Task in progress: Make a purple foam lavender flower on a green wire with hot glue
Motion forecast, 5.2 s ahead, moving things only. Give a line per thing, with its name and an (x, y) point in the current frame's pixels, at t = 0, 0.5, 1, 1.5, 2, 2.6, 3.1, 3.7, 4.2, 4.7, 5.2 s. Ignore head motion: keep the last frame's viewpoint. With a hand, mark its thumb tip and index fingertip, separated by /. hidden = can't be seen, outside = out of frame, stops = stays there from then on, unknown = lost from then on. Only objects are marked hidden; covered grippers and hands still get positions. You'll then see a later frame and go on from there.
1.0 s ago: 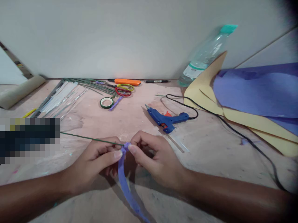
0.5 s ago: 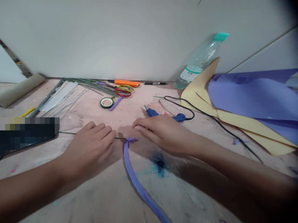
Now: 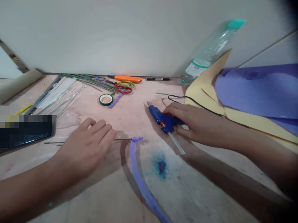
green wire with purple foam strip: (133, 141) (125, 147) stops
blue hot glue gun: (163, 120) (167, 134) (167, 141) (153, 119) (172, 140) (162, 161) (160, 162) (162, 163) (164, 165) (166, 168) (167, 169)
left hand: (110, 137)/(108, 143) (108, 153)/(109, 160) (114, 153)/(110, 162) (112, 155)/(109, 164) (114, 154)/(110, 162) (113, 156)/(110, 162) (113, 155)/(111, 161) (113, 156)/(110, 162) (114, 155)/(110, 162) (112, 156)/(107, 162) (111, 155)/(108, 162)
right hand: (178, 124)/(166, 120) (161, 140)/(159, 138) (159, 144)/(160, 142) (152, 124)/(164, 127) (163, 141)/(163, 137) (153, 164)/(161, 157) (153, 163)/(161, 157) (155, 164)/(164, 161) (155, 165)/(166, 162) (159, 167)/(168, 164) (162, 170)/(169, 165)

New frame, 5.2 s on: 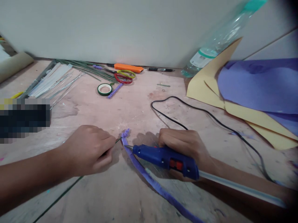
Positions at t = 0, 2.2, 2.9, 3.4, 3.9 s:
green wire with purple foam strip: (123, 137) (111, 125) (91, 117) (92, 114) (92, 109)
blue hot glue gun: (167, 159) (211, 103) (157, 109) (155, 114) (170, 118)
left hand: (110, 145)/(106, 152) (103, 134)/(95, 142) (73, 132)/(70, 142) unknown
right hand: (160, 160)/(167, 155) (200, 102)/(208, 98) (164, 115)/(154, 104) (160, 118)/(151, 112) (127, 190)/(95, 117)

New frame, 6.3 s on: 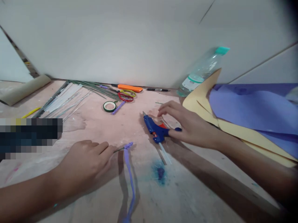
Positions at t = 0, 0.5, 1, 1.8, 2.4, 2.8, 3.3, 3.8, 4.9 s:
green wire with purple foam strip: (126, 147) (123, 148) (123, 152) stops
blue hot glue gun: (157, 129) (213, 130) (196, 141) (157, 164) (154, 164) (155, 165) (156, 166) (156, 167) (159, 171)
left hand: (107, 153)/(109, 159) (113, 153)/(114, 155) (109, 157)/(108, 163) (110, 174)/(120, 166) (110, 174)/(121, 167) (111, 176)/(121, 166) (113, 177)/(122, 168) (112, 179)/(123, 172) (110, 181)/(123, 174)
right hand: (167, 127)/(159, 121) (215, 133)/(203, 128) unknown

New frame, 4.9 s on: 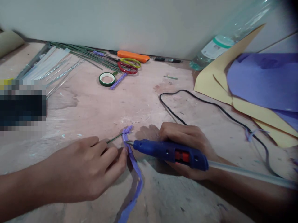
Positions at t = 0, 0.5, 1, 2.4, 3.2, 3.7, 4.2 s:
green wire with purple foam strip: (124, 133) (124, 133) (126, 133) (125, 132) (130, 109) (122, 132) (122, 128)
blue hot glue gun: (171, 153) (172, 153) (219, 151) (205, 114) stops
left hand: (110, 163)/(125, 155) (113, 165)/(127, 156) (110, 161)/(124, 156) (112, 161)/(125, 154) (102, 163)/(91, 185) (111, 115)/(123, 130) (121, 139)/(122, 129)
right hand: (163, 153)/(166, 150) (164, 154)/(168, 151) (190, 153)/(187, 145) (283, 8)/(263, 34) (140, 113)/(137, 115) (132, 138)/(130, 140) (124, 128)/(124, 143)

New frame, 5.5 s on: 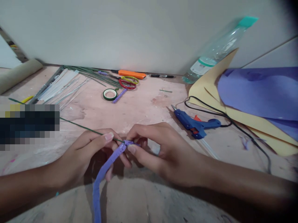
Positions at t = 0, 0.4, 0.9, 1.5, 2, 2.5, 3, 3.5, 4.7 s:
left hand: (118, 135)/(128, 160) (121, 135)/(129, 159) (119, 135)/(131, 157) (119, 135)/(130, 160) (120, 139)/(133, 154) (124, 149)/(127, 154) (121, 142)/(127, 156) (123, 141)/(125, 154) (127, 153)/(129, 166)
right hand: (129, 147)/(126, 152) (124, 143)/(129, 159) (127, 146)/(128, 154) (126, 145)/(131, 154) (125, 145)/(131, 162) (127, 152)/(133, 162) (126, 144)/(136, 167) (125, 147)/(131, 160) (123, 145)/(136, 168)

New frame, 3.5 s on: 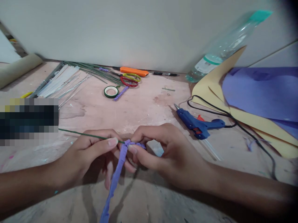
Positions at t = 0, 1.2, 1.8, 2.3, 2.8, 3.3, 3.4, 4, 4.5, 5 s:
green wire with purple foam strip: (126, 144) (125, 147) (124, 147) (124, 147) (125, 145) (124, 146) (123, 146) (124, 146) (124, 149) (122, 152)
left hand: (125, 140)/(127, 154) (129, 152)/(130, 166) (126, 150)/(127, 156) (125, 143)/(124, 156) (127, 148)/(127, 156) (125, 148)/(123, 157) (125, 148)/(122, 158) (123, 141)/(123, 158) (125, 145)/(121, 160) (125, 145)/(120, 162)
right hand: (126, 146)/(132, 160) (125, 145)/(138, 168) (127, 149)/(131, 160) (126, 149)/(134, 162) (128, 145)/(128, 161) (129, 149)/(131, 160) (130, 150)/(133, 162) (129, 146)/(129, 161) (126, 152)/(129, 164) (130, 157)/(129, 167)

